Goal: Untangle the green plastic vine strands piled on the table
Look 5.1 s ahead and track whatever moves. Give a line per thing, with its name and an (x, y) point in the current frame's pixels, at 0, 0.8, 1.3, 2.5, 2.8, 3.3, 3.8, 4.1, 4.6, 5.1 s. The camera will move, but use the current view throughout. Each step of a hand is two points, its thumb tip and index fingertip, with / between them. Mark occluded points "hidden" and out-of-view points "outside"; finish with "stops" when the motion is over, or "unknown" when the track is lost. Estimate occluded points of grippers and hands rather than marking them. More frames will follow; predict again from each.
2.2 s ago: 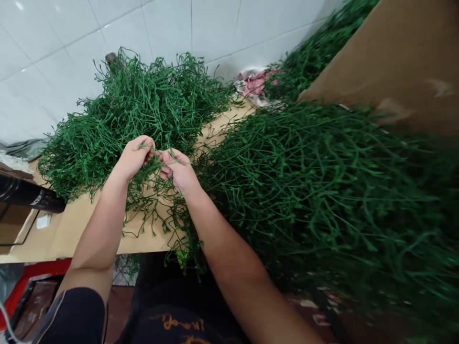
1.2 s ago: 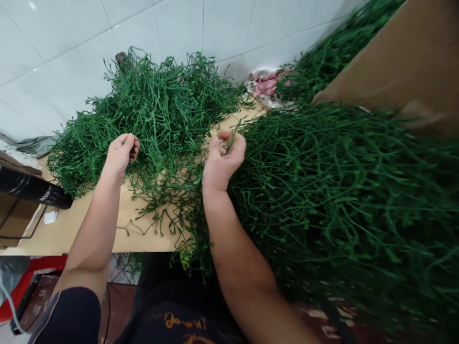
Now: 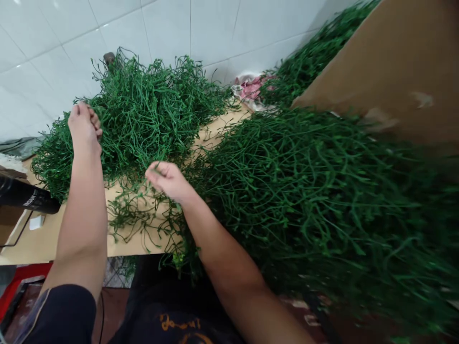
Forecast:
tangled green plastic vine strand: (146, 194) (151, 192) (150, 194) (152, 198) (152, 199) (152, 203) (159, 203) (170, 191) (166, 205) (165, 205)
left hand: (86, 91)/(95, 113) (150, 140)/(146, 153) (145, 144)/(143, 158) (152, 174)/(155, 167) (155, 173)/(156, 170) (148, 176)/(149, 185) (155, 186)/(150, 196) (173, 216)/(169, 228) (178, 168)/(178, 183) (184, 156)/(184, 153)
right hand: (142, 177)/(150, 180) (160, 155)/(154, 161) (152, 162)/(157, 171) (155, 168)/(155, 170) (152, 168)/(156, 172) (148, 171)/(154, 174) (158, 170)/(164, 175) (171, 158)/(175, 164) (150, 161)/(157, 167) unknown

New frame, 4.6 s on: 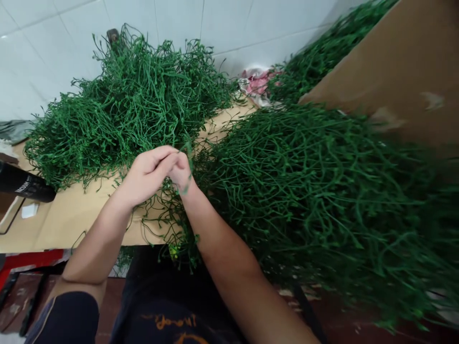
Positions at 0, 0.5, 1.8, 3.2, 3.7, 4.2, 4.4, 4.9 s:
tangled green plastic vine strand: (171, 196) (171, 195) (173, 193) (196, 182) (164, 195) (167, 192) (163, 193) (158, 199)
left hand: (191, 155)/(187, 172) (194, 145)/(193, 141) (163, 171)/(151, 185) (201, 178)/(194, 164) (147, 164)/(153, 170) (150, 168)/(150, 179) (144, 167)/(147, 169) (140, 162)/(138, 175)

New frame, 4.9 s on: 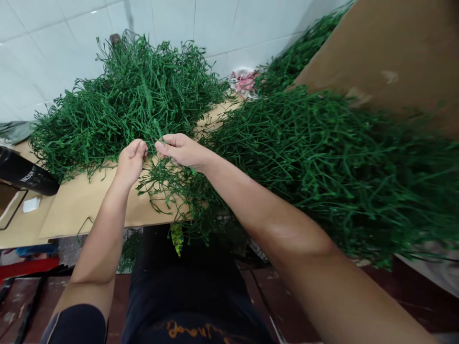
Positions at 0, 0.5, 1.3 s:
tangled green plastic vine strand: (165, 175) (178, 167) (177, 173)
left hand: (147, 140)/(144, 155) (112, 135)/(111, 149) (161, 143)/(157, 154)
right hand: (150, 145)/(163, 154) (175, 134)/(186, 150) (173, 135)/(177, 148)

